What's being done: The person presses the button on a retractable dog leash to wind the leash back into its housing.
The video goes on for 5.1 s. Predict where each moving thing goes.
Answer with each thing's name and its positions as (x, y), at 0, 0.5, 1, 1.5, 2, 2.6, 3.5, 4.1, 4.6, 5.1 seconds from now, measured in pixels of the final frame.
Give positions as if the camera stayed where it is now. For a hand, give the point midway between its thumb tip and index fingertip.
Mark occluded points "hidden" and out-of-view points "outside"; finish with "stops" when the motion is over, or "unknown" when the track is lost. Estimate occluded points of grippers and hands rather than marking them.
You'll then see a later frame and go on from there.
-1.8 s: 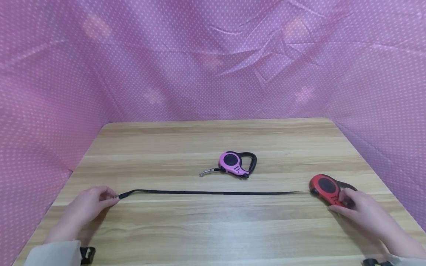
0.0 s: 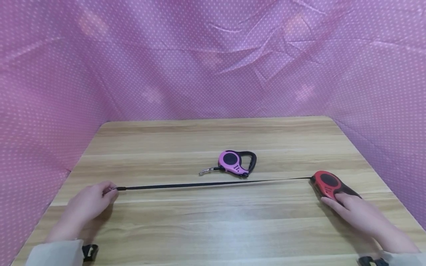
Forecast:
red retractable dog leash: (332, 185) (333, 184) (338, 181) (337, 179) (335, 182) (330, 175) (325, 176) (323, 175) (320, 175) (319, 175)
left hand: (115, 190) (115, 189) (108, 184) (106, 178) (105, 177) (106, 176) (110, 177) (112, 177) (115, 177) (116, 178)
right hand: (327, 203) (332, 202) (337, 200) (337, 196) (333, 195) (332, 193) (327, 192) (324, 191) stops

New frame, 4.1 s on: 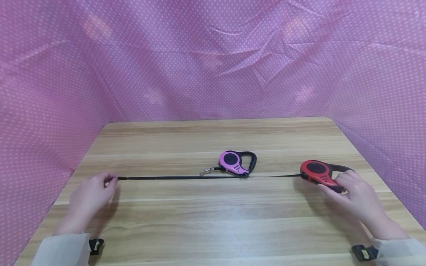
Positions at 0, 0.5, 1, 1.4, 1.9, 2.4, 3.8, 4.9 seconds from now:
red retractable dog leash: (322, 174) (319, 173) (318, 174) (316, 173) (313, 172) (312, 172) (306, 171) (299, 169)
left hand: (115, 176) (118, 177) (119, 177) (119, 178) (122, 177) (124, 178) (127, 177) (131, 175)
right hand: (323, 190) (321, 190) (321, 189) (319, 189) (316, 188) (315, 188) (307, 186) (302, 185)

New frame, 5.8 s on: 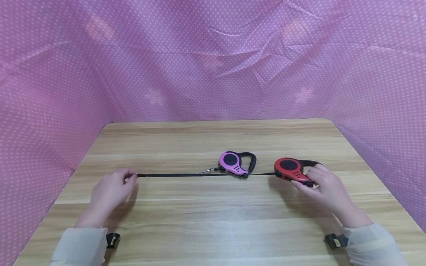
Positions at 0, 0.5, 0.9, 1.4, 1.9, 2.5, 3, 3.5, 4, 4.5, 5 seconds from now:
red retractable dog leash: (294, 170) (293, 170) (292, 170) (291, 169) (287, 169) (286, 169) (285, 169) (283, 170) (282, 170) stops
left hand: (134, 174) (135, 173) (135, 173) (134, 172) (136, 172) (138, 172) (140, 172) (141, 172) stops
right hand: (297, 186) (296, 185) (295, 185) (295, 185) (292, 184) (290, 184) (288, 184) (286, 184) (285, 184) stops

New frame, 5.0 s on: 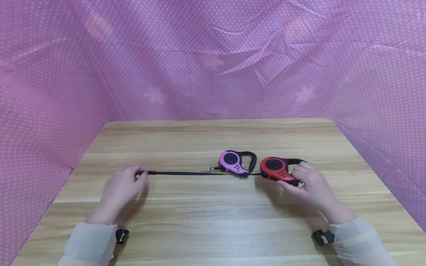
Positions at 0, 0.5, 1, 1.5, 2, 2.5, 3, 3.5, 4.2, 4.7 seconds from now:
red retractable dog leash: (279, 169) (278, 170) (277, 170) (276, 169) (274, 169) (272, 169) (270, 169) stops
left hand: (144, 171) (145, 170) (148, 170) (150, 170) (152, 170) (155, 170) (158, 170) (159, 171) (162, 171) (166, 171)
right hand: (281, 184) (280, 183) (280, 184) (279, 183) (277, 183) (277, 184) (275, 183) (273, 183) stops

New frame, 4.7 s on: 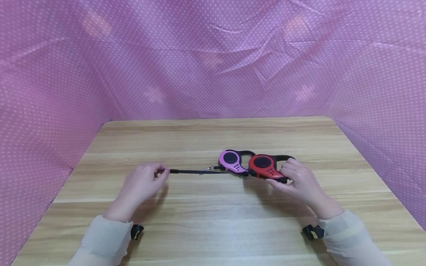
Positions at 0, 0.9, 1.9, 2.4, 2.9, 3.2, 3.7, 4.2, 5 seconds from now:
red retractable dog leash: (267, 168) (263, 167) (259, 166) (256, 166) (254, 167) (253, 167) (251, 167) (249, 167) (248, 169)
left hand: (165, 170) (171, 173) (175, 173) (177, 173) (181, 176) (183, 175) (185, 175) (187, 176) (190, 177)
right hand: (270, 181) (267, 181) (263, 181) (261, 181) (260, 182) (259, 182) (257, 182) (255, 182) (253, 182)

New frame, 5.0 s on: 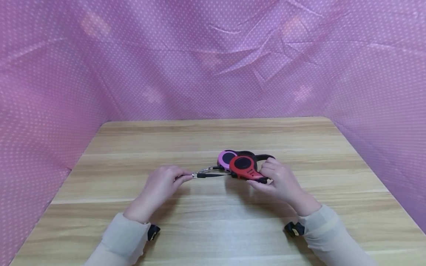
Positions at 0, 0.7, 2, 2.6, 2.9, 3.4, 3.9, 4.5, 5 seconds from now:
red retractable dog leash: (247, 168) (246, 170) (241, 171) (240, 171) (239, 171) (238, 170) (238, 170) (237, 170) (237, 173)
left hand: (189, 177) (194, 179) (199, 180) (199, 180) (201, 179) (201, 180) (201, 180) (203, 183) (202, 186)
right hand: (252, 182) (251, 184) (246, 185) (244, 184) stops

